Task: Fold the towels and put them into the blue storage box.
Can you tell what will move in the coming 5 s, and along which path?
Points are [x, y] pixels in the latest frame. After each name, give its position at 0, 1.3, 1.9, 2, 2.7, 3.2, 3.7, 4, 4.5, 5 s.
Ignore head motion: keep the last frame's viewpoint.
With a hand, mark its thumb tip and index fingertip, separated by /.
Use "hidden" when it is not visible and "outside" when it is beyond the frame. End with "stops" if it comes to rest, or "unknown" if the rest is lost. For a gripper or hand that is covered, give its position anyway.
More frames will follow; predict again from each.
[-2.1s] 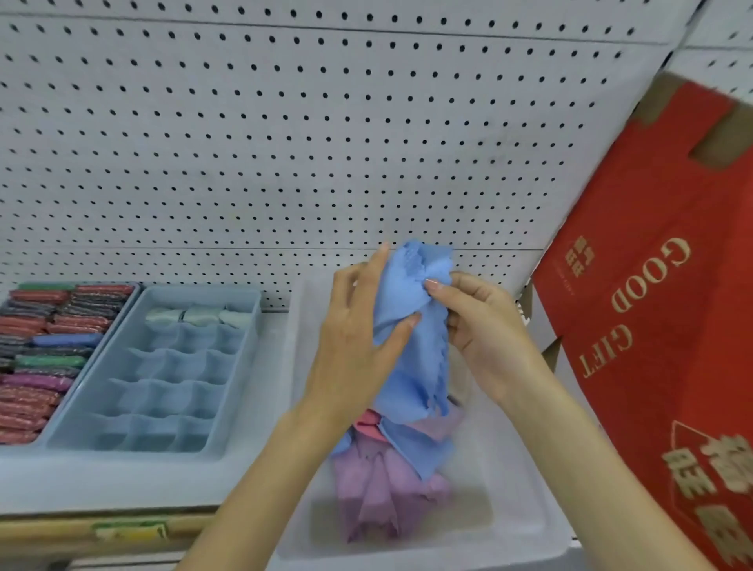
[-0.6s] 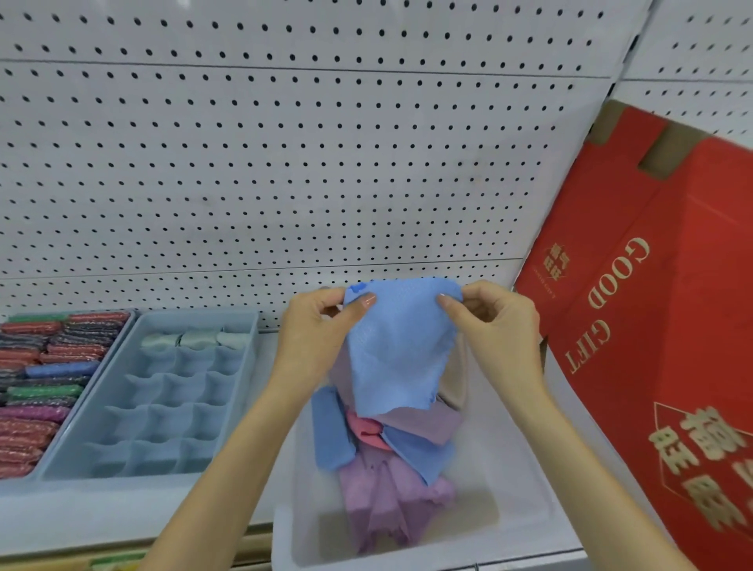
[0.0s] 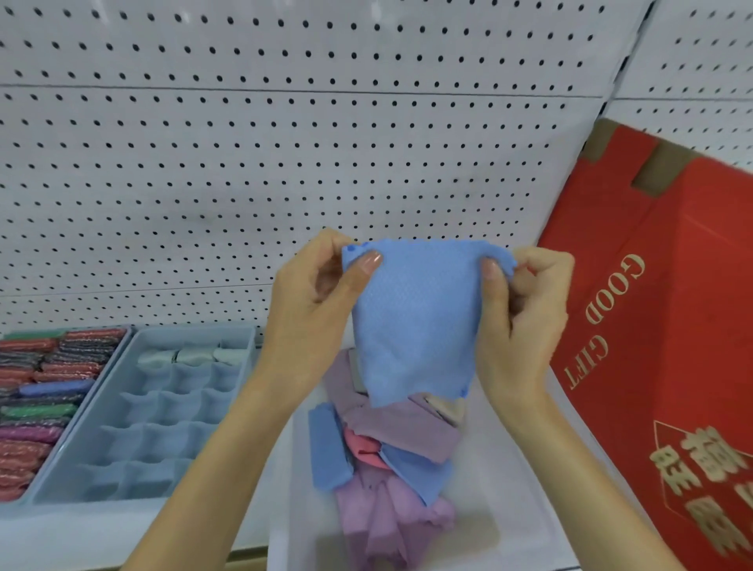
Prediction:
light blue towel: [416, 316] [380, 317] [374, 328] [369, 327] [375, 401] [384, 405] [384, 344] [377, 335] [364, 352] [370, 397]
left hand: [375, 252]/[360, 280] [357, 245]/[380, 255] [378, 229]/[384, 244] [373, 227]/[384, 241] [375, 366]/[388, 359] [374, 363]/[377, 352] [344, 326]/[377, 335] [378, 308]/[384, 291] [361, 323]/[391, 331] [376, 378]/[386, 375]
right hand: [486, 257]/[493, 268] [370, 274]/[365, 259] [353, 335]/[348, 324] [351, 334]/[345, 326] [382, 340]/[375, 361] [396, 366]/[387, 360] [417, 330]/[399, 332] [390, 318]/[402, 282] [376, 342]/[356, 345] [384, 410]/[399, 404]

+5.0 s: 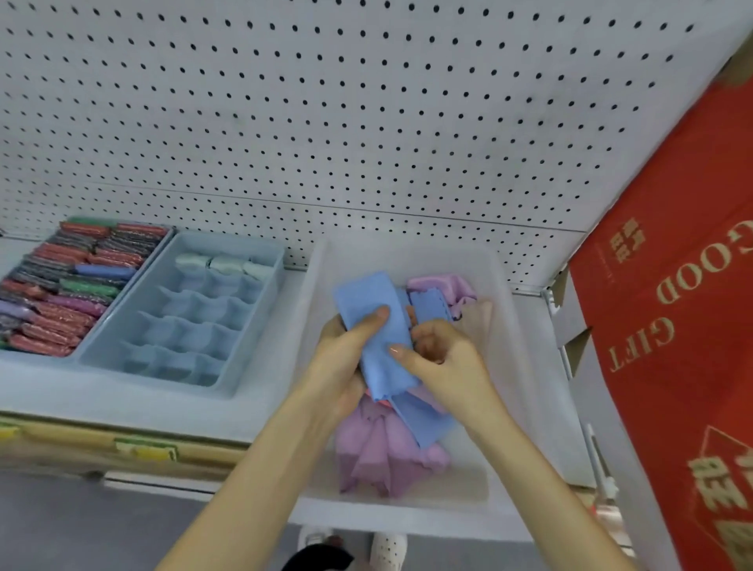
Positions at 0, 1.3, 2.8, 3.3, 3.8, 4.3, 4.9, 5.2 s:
light blue towel: [376, 333] [336, 342] [93, 266] [101, 299] [177, 274] [175, 285] stops
left hand: [387, 315]/[399, 314] [330, 348]/[336, 318] [81, 251]/[114, 257] [91, 296]/[95, 292] [89, 285]/[125, 292] [86, 282]/[126, 292] [256, 313]/[276, 316] [333, 311]/[345, 309]
right hand: [390, 349]/[406, 346] [345, 356]/[342, 326] [128, 283]/[78, 257] [95, 306]/[99, 298] [180, 270]/[187, 265] [173, 273]/[191, 292] [352, 322]/[340, 323] [441, 319]/[442, 325]

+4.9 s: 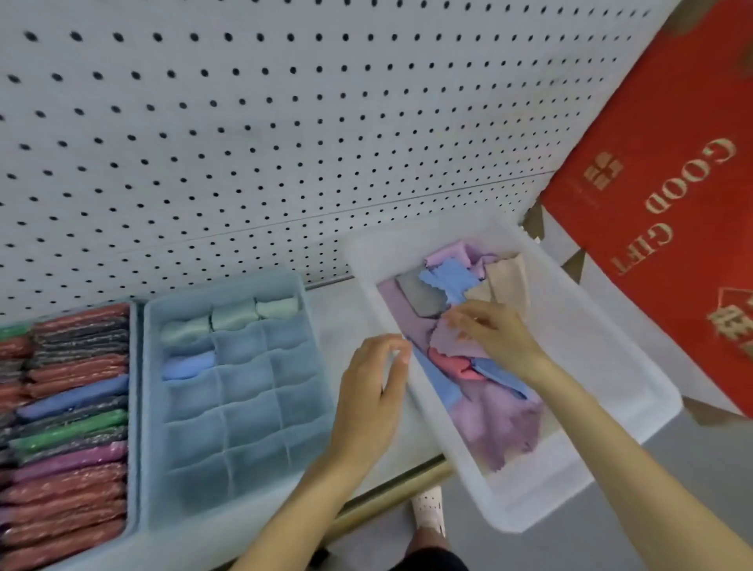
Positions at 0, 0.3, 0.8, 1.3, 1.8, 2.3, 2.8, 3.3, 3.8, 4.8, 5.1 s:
light blue towel: [451, 280] [451, 280] [445, 285] [575, 240] [575, 282] [632, 282] [675, 247] [641, 218] [632, 244] [603, 245] [607, 259]
left hand: [404, 353]/[415, 346] [446, 317]/[436, 309] [442, 313]/[422, 321] [524, 237]/[458, 203] [546, 253]/[533, 252] [588, 224]/[607, 207] [678, 137]/[689, 149] [623, 141]/[675, 140] [622, 153]/[637, 174] [553, 187]/[589, 173] [558, 211]/[592, 203]
right hand: [454, 319]/[446, 325] [489, 283]/[487, 288] [451, 271]/[461, 272] [597, 198]/[589, 202] [596, 221]/[599, 228] [654, 205]/[662, 215] [671, 152]/[705, 169] [623, 170]/[663, 141] [602, 194]/[633, 172] [635, 191]/[655, 163] [634, 188]/[651, 178]

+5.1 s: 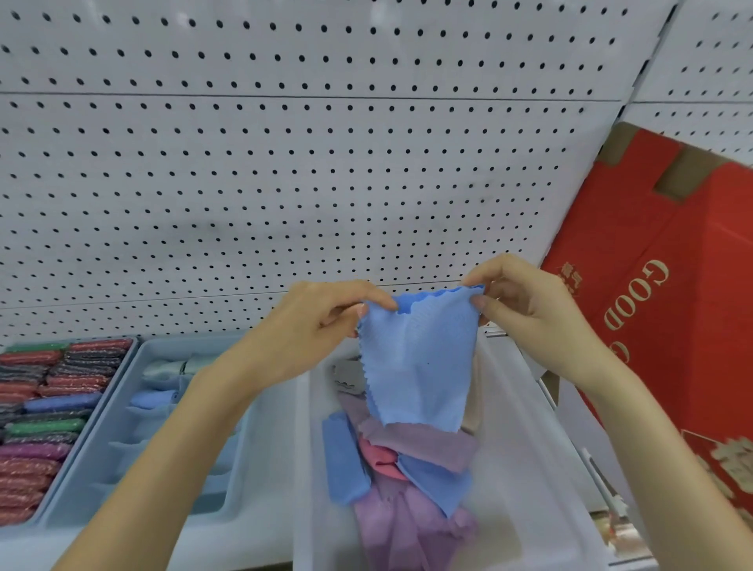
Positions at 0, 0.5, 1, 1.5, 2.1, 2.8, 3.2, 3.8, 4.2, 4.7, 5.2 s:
light blue towel: [419, 357] [407, 411] [409, 426] [416, 375] [432, 330] [417, 305] [402, 297] [421, 305] [424, 298] [414, 310] [406, 366]
left hand: [363, 306]/[401, 304] [361, 361]/[391, 368] [363, 372]/[388, 379] [366, 332]/[376, 335] [373, 282]/[406, 288] [416, 237]/[435, 242] [423, 250]/[431, 229] [405, 240]/[423, 234] [404, 218]/[422, 211] [397, 215]/[412, 208] [396, 292]/[376, 296]
right hand: [474, 297]/[465, 288] [470, 381]/[413, 365] [464, 409]/[467, 409] [455, 325]/[469, 325] [475, 269]/[493, 277] [435, 246]/[467, 257] [417, 243]/[416, 248] [429, 274]/[437, 245] [392, 317]/[404, 327] [417, 321]/[406, 332] [414, 320]/[395, 334]

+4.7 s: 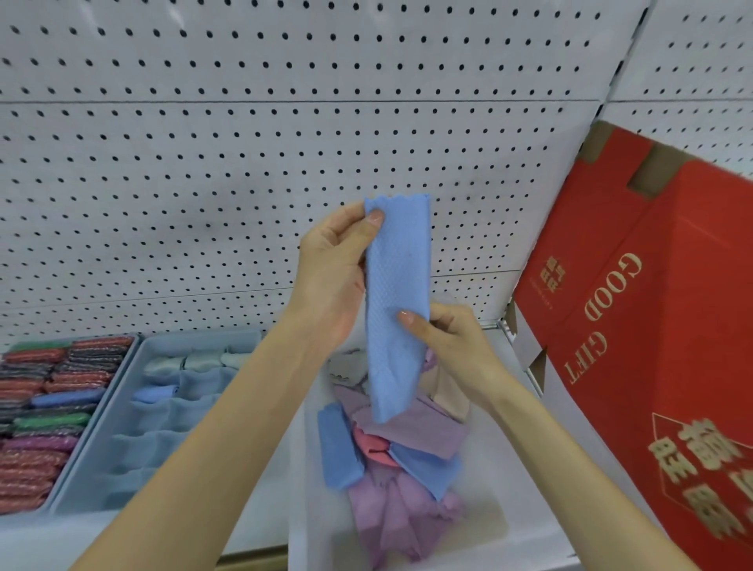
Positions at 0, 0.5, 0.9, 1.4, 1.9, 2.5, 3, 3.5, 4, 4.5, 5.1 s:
light blue towel: [397, 304] [393, 356] [398, 403] [441, 395] [458, 379] [433, 387] [403, 404] [229, 400] [105, 446] [93, 420] [71, 421]
left hand: [379, 215]/[393, 208] [381, 287]/[364, 291] [378, 360]/[389, 348] [428, 380]/[427, 349] [442, 358]/[441, 361] [436, 383]/[432, 362] [374, 411]/[393, 400] [221, 405]/[220, 373] [99, 424]/[127, 431] [55, 411]/[108, 407] [46, 424]/[86, 405]
right hand: [401, 313]/[391, 324] [399, 313]/[381, 327] [399, 370]/[408, 345] [447, 373]/[445, 337] [460, 354]/[462, 351] [443, 386]/[432, 386] [414, 397]/[400, 395] [251, 411]/[240, 371] [116, 455]/[102, 391] [95, 417]/[108, 400] [66, 424]/[86, 401]

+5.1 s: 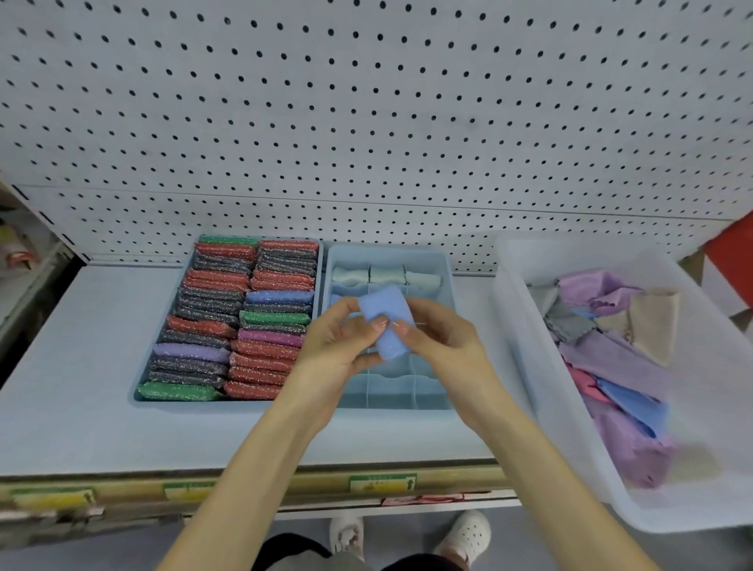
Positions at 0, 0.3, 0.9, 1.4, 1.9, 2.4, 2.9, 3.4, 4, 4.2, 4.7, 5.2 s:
light blue towel: [387, 320] [390, 339] [387, 287] [380, 305] [386, 303] stops
lilac towel: [616, 364] [616, 364] [616, 364] [616, 364] [616, 364] [591, 359] [678, 330] [752, 307] outside outside outside outside
left hand: [386, 320]/[388, 305] [386, 338]/[383, 321] [328, 316]/[334, 325] [329, 328]/[335, 334] [422, 297]/[427, 308] [595, 336]/[575, 336] [638, 311]/[610, 300] outside outside outside outside outside
right hand: [392, 322]/[390, 302] [391, 334]/[376, 319] [394, 287]/[391, 279] [389, 301]/[386, 304] [471, 276]/[458, 276] [615, 383]/[606, 360] [691, 326]/[680, 338] outside outside outside outside outside

